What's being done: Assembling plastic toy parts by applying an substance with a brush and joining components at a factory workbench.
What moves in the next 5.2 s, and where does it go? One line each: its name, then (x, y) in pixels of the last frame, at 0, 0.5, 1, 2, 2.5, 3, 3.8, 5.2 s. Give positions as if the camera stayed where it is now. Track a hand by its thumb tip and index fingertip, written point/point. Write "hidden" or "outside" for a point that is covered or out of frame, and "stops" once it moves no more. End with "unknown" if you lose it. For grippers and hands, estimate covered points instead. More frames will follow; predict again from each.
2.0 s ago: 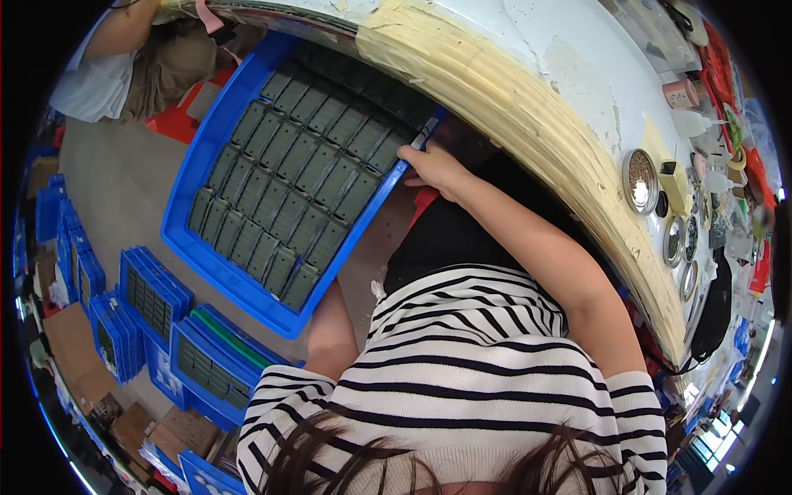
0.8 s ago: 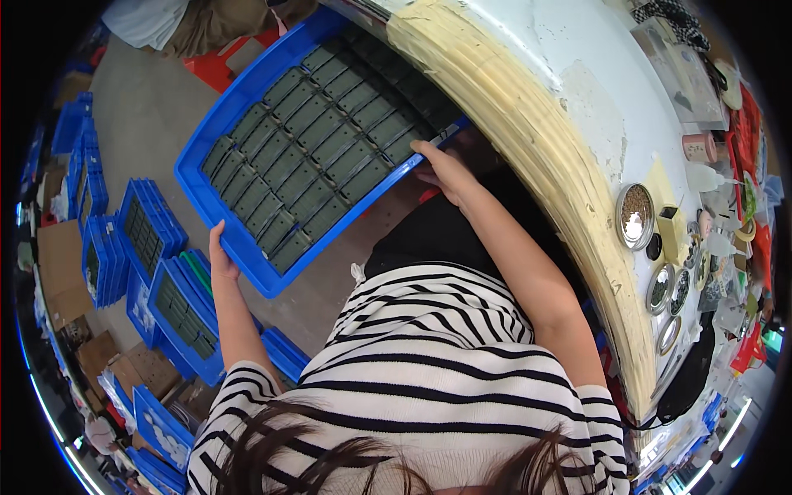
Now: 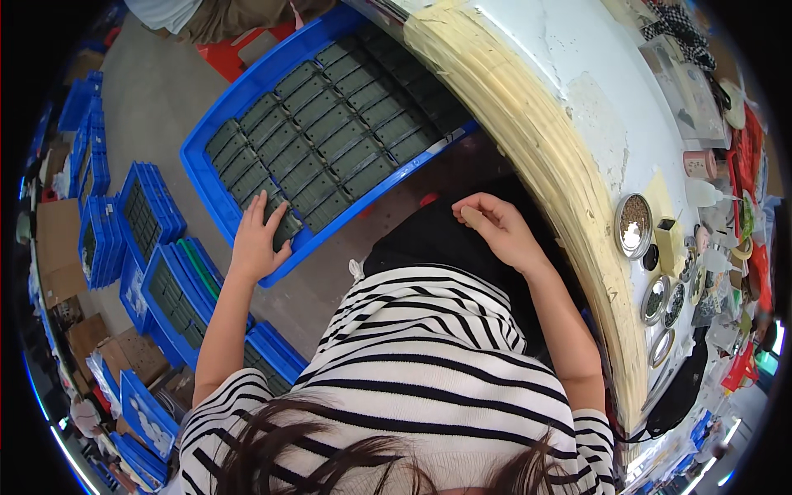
bunch of green toy tank chassis: (275, 210) (276, 216) (256, 137) (641, 84) stops
bunch of green toy tank chassis: (240, 167) (240, 167) (240, 167) (240, 167) (240, 167) (243, 168) (605, 40) (632, 58)
left hand: (288, 246)/(283, 204) (286, 245)/(276, 194) (263, 143)/(240, 84) (336, 11)/outside (263, 198)/(248, 147) (253, 192)/(239, 159) (641, 74)/(632, 35) (230, 156)/(221, 129)
right hand: (464, 212)/(456, 211) (466, 212)/(458, 213) (470, 213)/(460, 216) (492, 239)/(480, 239) (479, 226)/(469, 228) (481, 228)/(470, 229) (481, 227)/(468, 227) (488, 221)/(475, 225)

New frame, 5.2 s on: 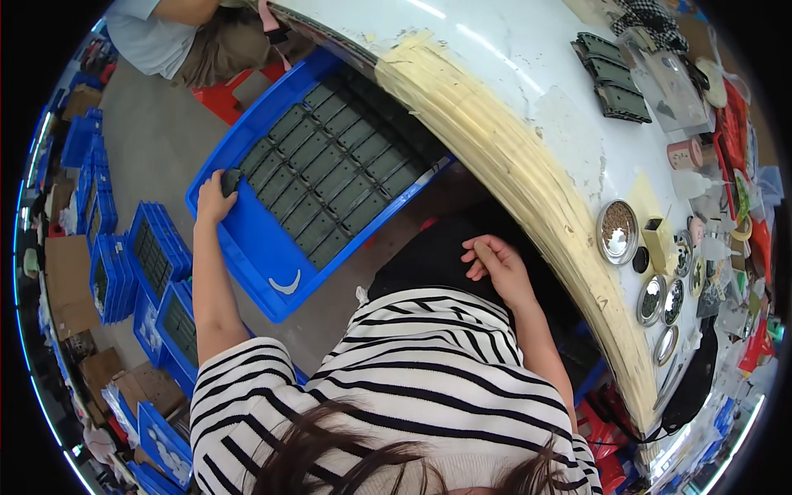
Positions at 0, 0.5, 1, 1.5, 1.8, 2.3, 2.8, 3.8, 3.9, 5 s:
green toy tank chassis: (230, 182) (471, 14) (641, 102) (630, 96) (630, 96) (630, 96) (630, 96) hidden hidden hidden
bunch of green toy tank chassis: (312, 231) (312, 231) (312, 231) (312, 231) (312, 231) (314, 226) (297, 204) (625, 92) (622, 89) (624, 84)
left hand: (232, 196)/(221, 171) (474, 34)/outside (639, 102)/(638, 80) (330, 238)/(323, 211) (325, 253)/(320, 222) (317, 245)/(308, 238) (290, 214)/(279, 214) (640, 88)/(626, 62) (640, 91)/(626, 64) (285, 197)/(267, 169)

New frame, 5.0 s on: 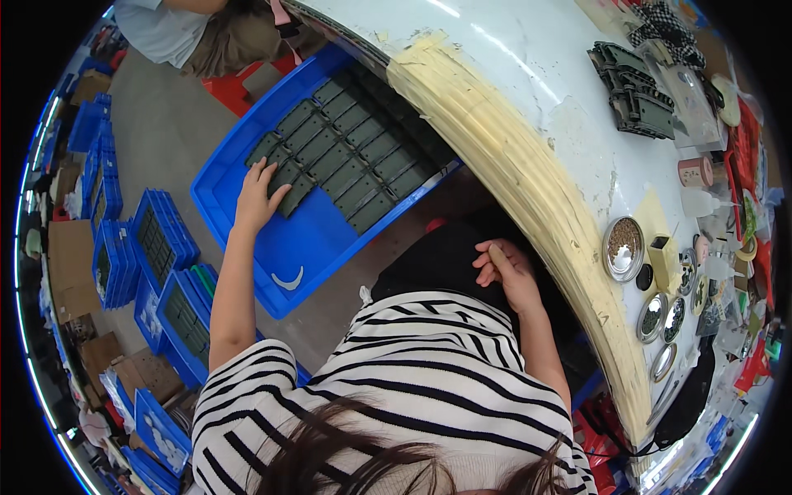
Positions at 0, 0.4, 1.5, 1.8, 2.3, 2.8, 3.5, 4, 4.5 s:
bunch of green toy tank chassis: (287, 179) (288, 185) (285, 202) (286, 201) (305, 208) (263, 156) (591, 121) (612, 121) (612, 131)
green toy tank chassis: (261, 151) (262, 156) (255, 177) (255, 182) (255, 182) (255, 182) (255, 182) (255, 182) (298, 161)
left hand: (292, 192)/(274, 163) (287, 193)/(269, 174) (281, 210)/(261, 196) (310, 217)/(288, 192) (321, 232)/(305, 195) (274, 163)/(246, 132) (589, 157)/(600, 106) (629, 176)/(634, 123) (275, 123)/(254, 113)
right hand: (494, 246)/(479, 250) (493, 247)/(479, 251) (493, 247)/(479, 252) (494, 247)/(479, 251) (494, 247)/(478, 252) (490, 249)/(475, 253) (650, 278)/(653, 261) (680, 172)/(682, 165) (607, 371)/(615, 349)

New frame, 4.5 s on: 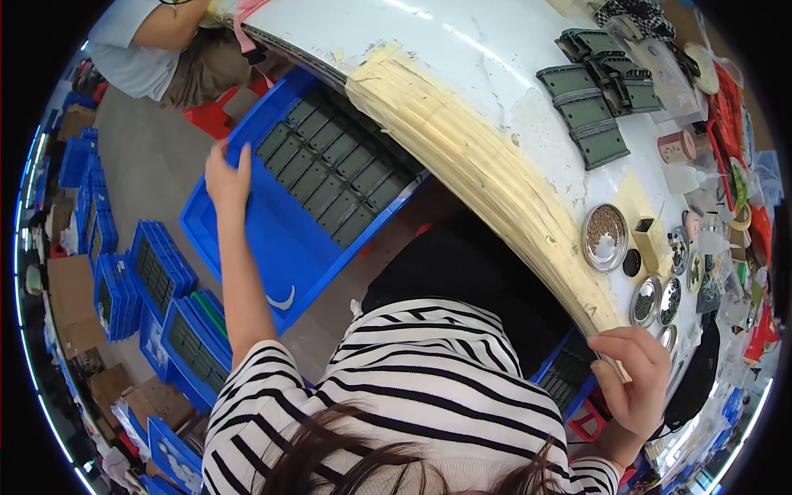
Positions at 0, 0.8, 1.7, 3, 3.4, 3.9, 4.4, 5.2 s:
green toy tank chassis: (274, 186) (434, 115) (573, 227) (562, 316) (566, 264) (570, 252) (579, 261) (582, 276)
metal tweezers: hidden hidden (664, 374) (620, 383) (620, 372) (672, 332) (666, 323) (620, 367)
left hand: (252, 149)/(231, 141) (449, 129)/(446, 84) (604, 207)/(610, 210) (609, 326)/(615, 265) (600, 242)/(619, 226) (611, 250)/(614, 230) (621, 260)/(628, 218) (628, 278)/(613, 293)
right hand: (598, 364)/(604, 340) (690, 360)/(690, 356) (672, 390)/(673, 389) (601, 367)/(630, 362) (622, 385)/(639, 340) (667, 309)/(665, 309) (664, 299)/(661, 302) (611, 351)/(634, 314)

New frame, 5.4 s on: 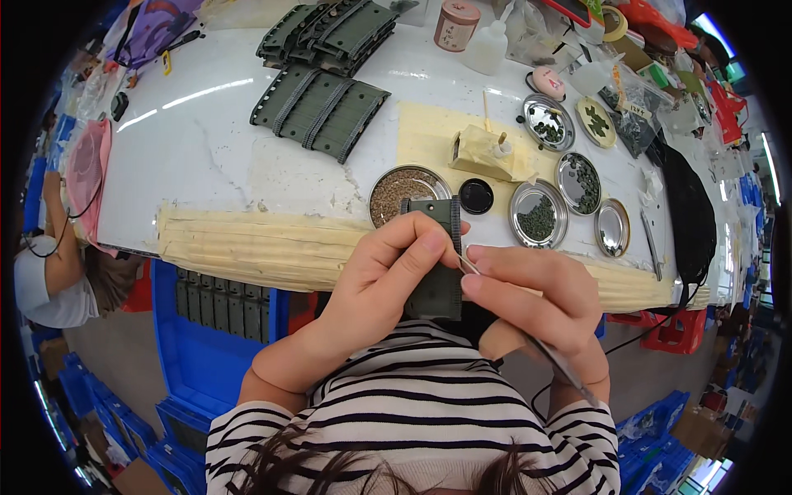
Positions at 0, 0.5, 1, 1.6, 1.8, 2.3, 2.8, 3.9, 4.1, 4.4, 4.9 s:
green toy tank chassis: (433, 260) (436, 266) (434, 267) (436, 269) (436, 269) (435, 268) (435, 270) (436, 269) (436, 269) (423, 263) (362, 250)
metal tweezers: (530, 332) (515, 321) (516, 326) (518, 325) (518, 325) (519, 324) (519, 324) (520, 324) (530, 317) (567, 248) (562, 218)
left hand: (435, 233)/(450, 263) (431, 228)/(453, 262) (430, 232)/(453, 265) (432, 234)/(453, 266) (433, 234)/(453, 268) (433, 237)/(454, 268) (431, 236)/(452, 268) (431, 240)/(454, 268) (432, 241)/(458, 268) (429, 250)/(417, 184) (362, 254)/(362, 192)
right hand: (474, 339)/(476, 282) (456, 329)/(461, 279) (456, 331)/(462, 284) (465, 353)/(461, 281) (459, 340)/(463, 283) (460, 337)/(462, 284) (463, 330)/(461, 282) (470, 317)/(463, 282) (477, 310)/(471, 276) (580, 234)/(518, 234) (531, 196)/(516, 198)

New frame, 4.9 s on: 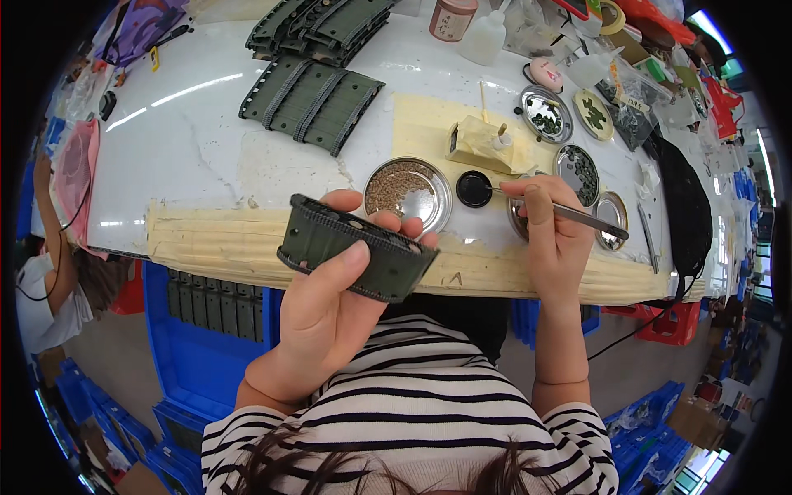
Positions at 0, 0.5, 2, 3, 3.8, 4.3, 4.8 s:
green toy tank chassis: (356, 249) (365, 241) (371, 237) (371, 240) (381, 237) stops
metal tweezers: (559, 210) (548, 209) (545, 266) (529, 299) (529, 313) stops
left hand: (356, 252)/(355, 188) (370, 241)/(356, 184) (368, 227)/(372, 188) (369, 230)/(374, 188) (373, 230)/(390, 185) (371, 229)/(387, 184) (376, 231)/(396, 186)
right hand: (528, 188)/(513, 191) (509, 189)/(501, 188) (488, 266)/(471, 251) (472, 290)/(463, 265) (467, 324)/(469, 279) (460, 324)/(461, 280) (468, 327)/(465, 288)

